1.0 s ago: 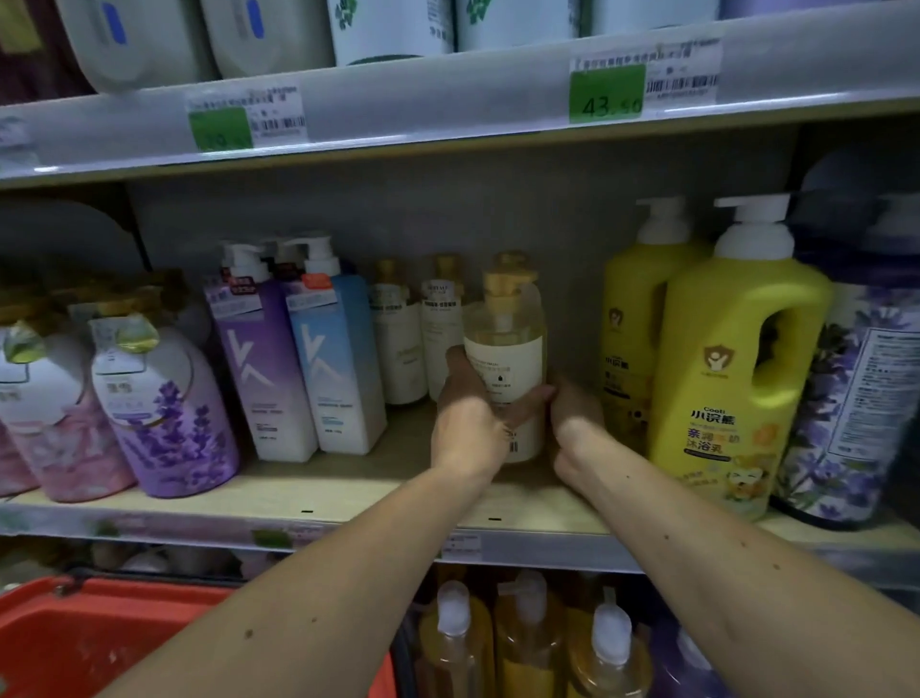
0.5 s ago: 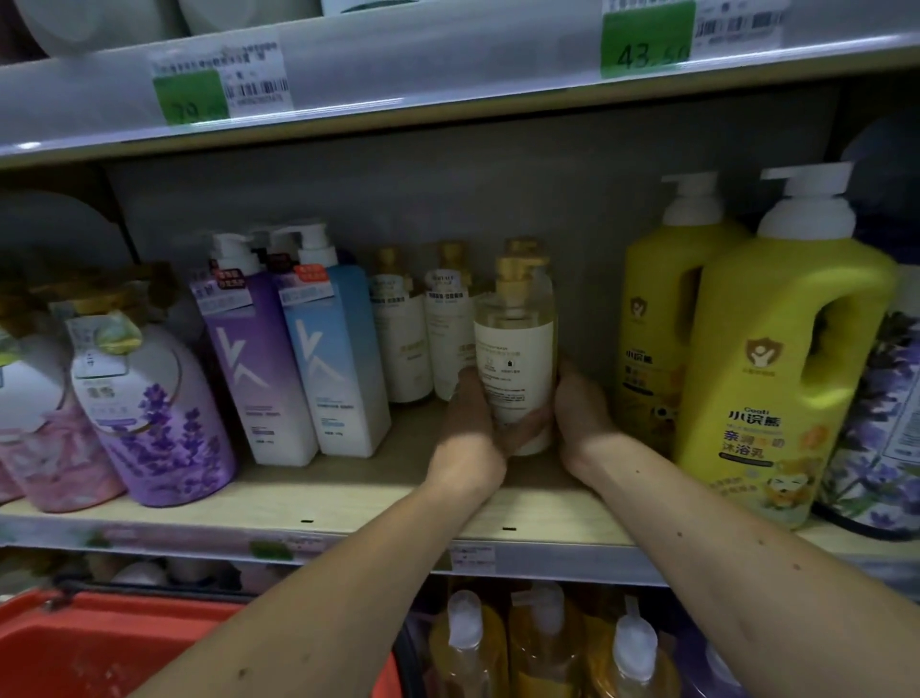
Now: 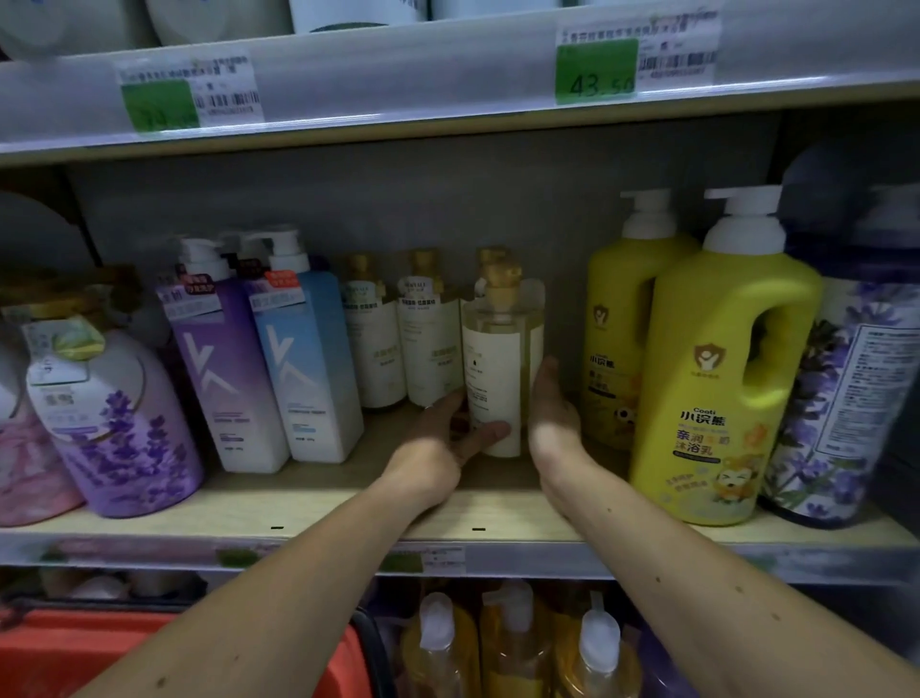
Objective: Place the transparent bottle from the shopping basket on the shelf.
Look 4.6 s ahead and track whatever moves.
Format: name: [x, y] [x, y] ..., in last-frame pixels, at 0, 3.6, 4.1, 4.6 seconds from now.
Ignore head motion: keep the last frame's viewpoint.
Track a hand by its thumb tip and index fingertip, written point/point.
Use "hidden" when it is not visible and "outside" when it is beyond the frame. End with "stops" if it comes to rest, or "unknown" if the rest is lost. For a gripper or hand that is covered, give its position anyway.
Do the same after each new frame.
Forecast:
clear pump bottle with cream label and gold cap: [502, 367] hidden [554, 326] [555, 329]

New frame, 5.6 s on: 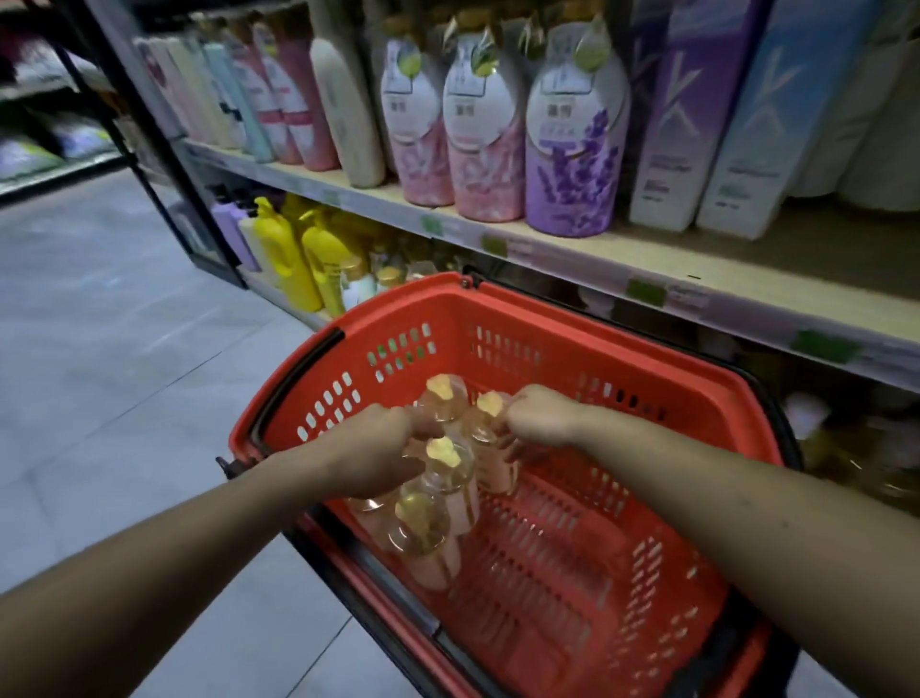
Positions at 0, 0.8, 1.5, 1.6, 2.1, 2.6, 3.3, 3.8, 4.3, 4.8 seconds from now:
clear pump bottle with cream label and gold cap: [451, 485] [454, 488] [455, 431] [464, 405] [805, 209] outside outside outside [919, 131] [918, 134]
left hand: [426, 461]/[445, 427] [427, 458]/[448, 442] [453, 390]/[445, 362] [468, 352]/[461, 322] outside outside outside outside/[876, 153] [865, 238]/[810, 228] [910, 219]/[830, 200]
right hand: [505, 427]/[498, 436] [467, 477]/[460, 501] [474, 421]/[461, 451] [494, 410]/[473, 426] [755, 285]/[711, 295] outside outside/[906, 204] [826, 215]/outside [854, 199]/[905, 172] [836, 248]/[905, 175]

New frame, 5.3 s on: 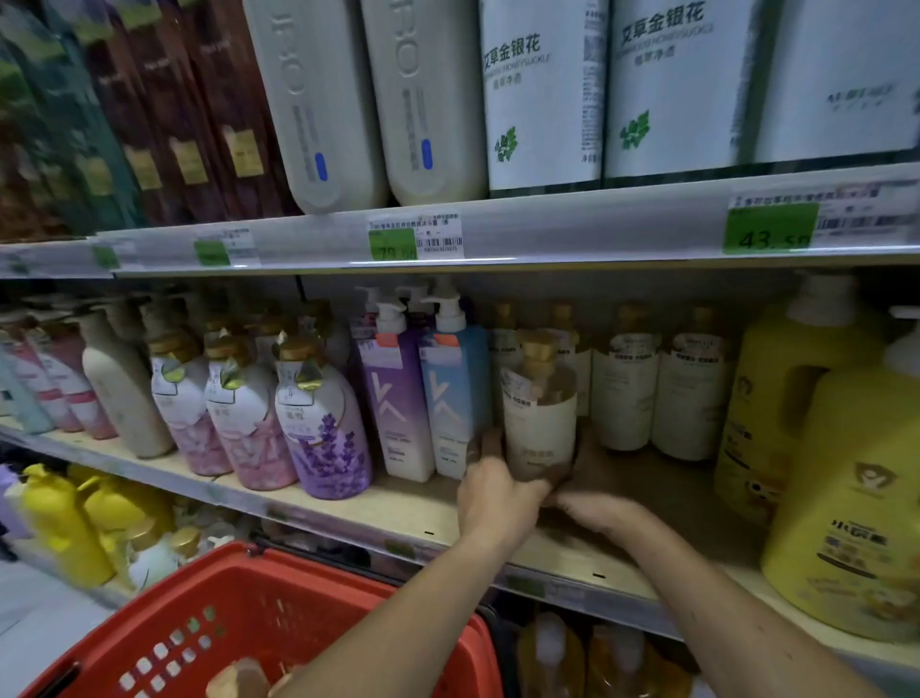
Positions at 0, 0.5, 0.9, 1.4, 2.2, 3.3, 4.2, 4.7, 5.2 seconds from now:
clear pump bottle with cream label and gold cap: [540, 414] [571, 424] [661, 424] [677, 417] [685, 419] hidden hidden hidden hidden
left hand: [560, 469]/[512, 443] [573, 485]/[548, 455] [671, 474]/[626, 427] [682, 473]/[651, 421] [675, 473]/[661, 438] [216, 662]/[238, 612] outside outside outside
right hand: [516, 492]/[553, 425] [551, 497]/[604, 447] [668, 529]/[693, 478] [669, 525]/[666, 525] [667, 526]/[669, 530] [295, 626]/[297, 610] outside outside outside

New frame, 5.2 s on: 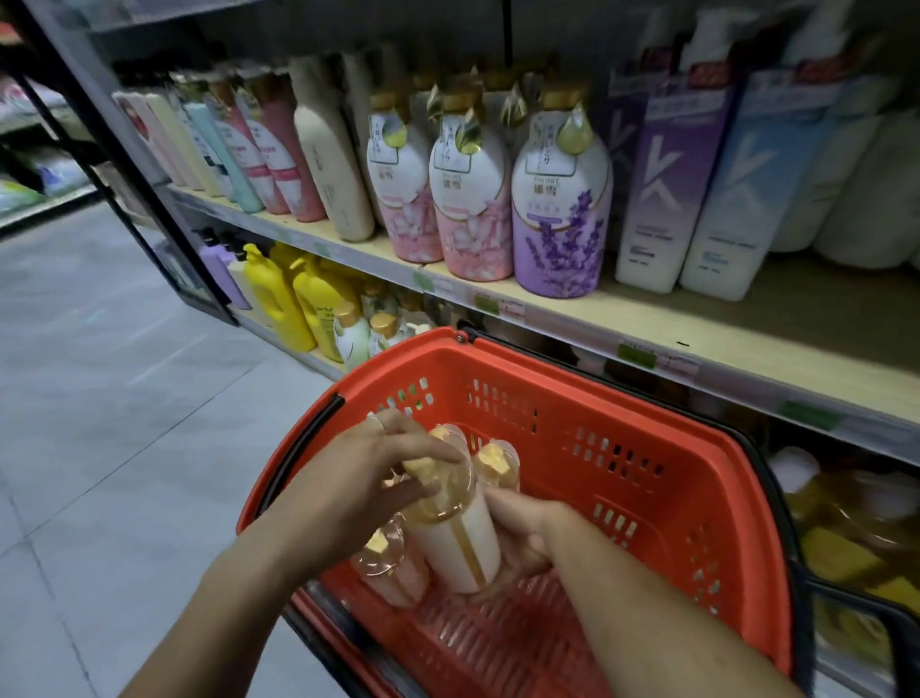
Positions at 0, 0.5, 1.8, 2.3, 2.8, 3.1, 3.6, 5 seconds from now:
clear pump bottle with cream label and gold cap: [451, 525] [620, 363] outside outside outside outside outside outside
left hand: [444, 484]/[471, 454] [615, 245]/[596, 165] outside/[883, 203] outside/[867, 266] outside outside/[890, 249] outside [602, 364]/[625, 349]
right hand: [443, 485]/[438, 547] [560, 335]/[528, 404] [870, 331]/[877, 350] [884, 338]/[910, 316] [901, 321]/outside [893, 322]/outside outside [782, 344]/[778, 320]

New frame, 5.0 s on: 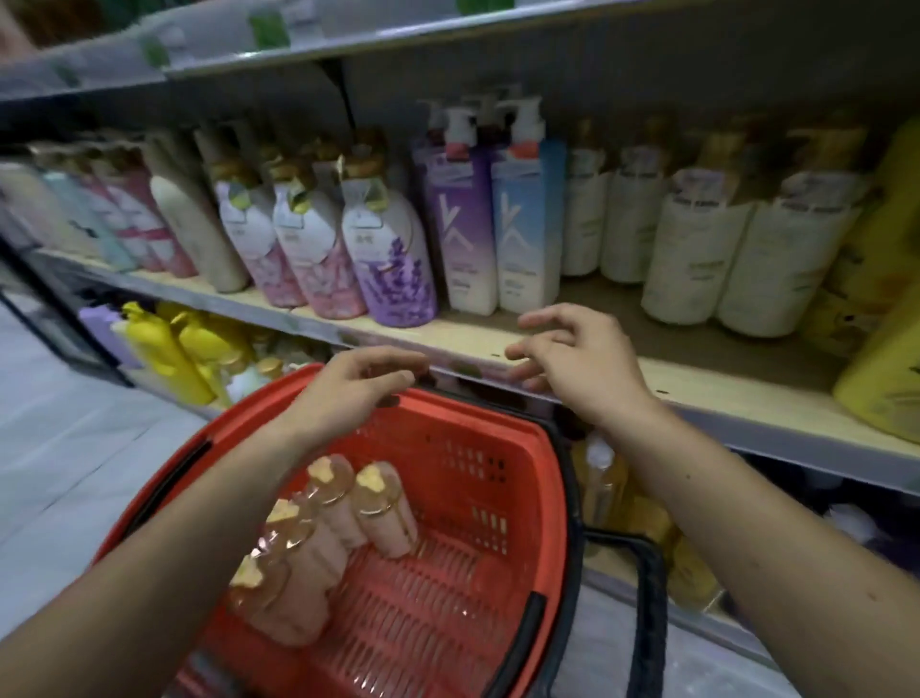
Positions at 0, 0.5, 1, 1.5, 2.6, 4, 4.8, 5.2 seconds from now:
clear pump bottle with cream label and gold cap: [385, 509] [374, 513] [381, 507] [376, 508] [564, 268] [607, 244] stops
left hand: [412, 380]/[430, 366] [373, 474]/[357, 480] [379, 474]/[358, 477] [379, 474]/[357, 473] [568, 153]/[550, 138] [593, 303]/[579, 316] [611, 300]/[593, 271] [596, 317]/[580, 258]
right hand: [528, 348]/[520, 330] [400, 463]/[391, 481] [407, 508]/[397, 517] [388, 508]/[371, 524] [599, 327]/[573, 320] [617, 321]/[629, 311] [607, 315]/[625, 300] [616, 320]/[631, 297]

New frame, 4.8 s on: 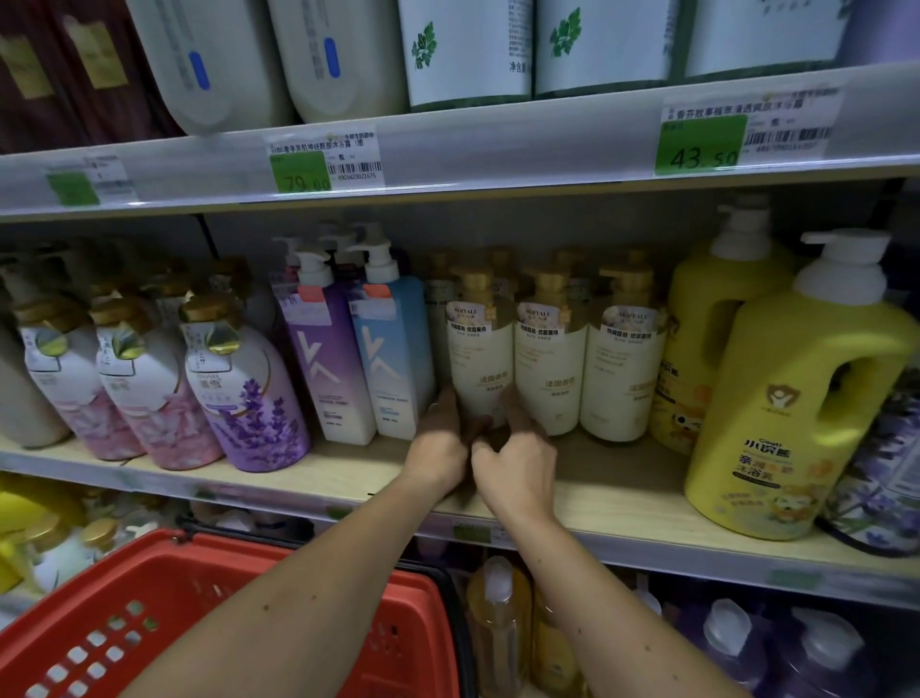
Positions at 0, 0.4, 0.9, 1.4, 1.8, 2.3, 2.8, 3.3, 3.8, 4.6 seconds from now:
clear pump bottle with cream label and gold cap: [211, 688] [211, 688] [211, 688] [211, 688] outside outside [232, 664] [306, 494] [486, 353] [589, 385]
left hand: [487, 417]/[468, 388] [476, 435]/[453, 376] [437, 455]/[440, 420] [140, 645]/[162, 621] [173, 645]/[149, 672] [182, 674]/[162, 691] [143, 615]/[100, 630] [197, 460]/[169, 415] [493, 342]/[452, 264] [652, 435]/[622, 380]
right hand: [483, 436]/[500, 416] [492, 441]/[505, 413] [499, 428]/[503, 412] [212, 621]/[207, 634] outside [232, 689]/outside [239, 671]/outside [296, 543]/[259, 551] [518, 416]/[490, 423] [606, 466]/[632, 447]

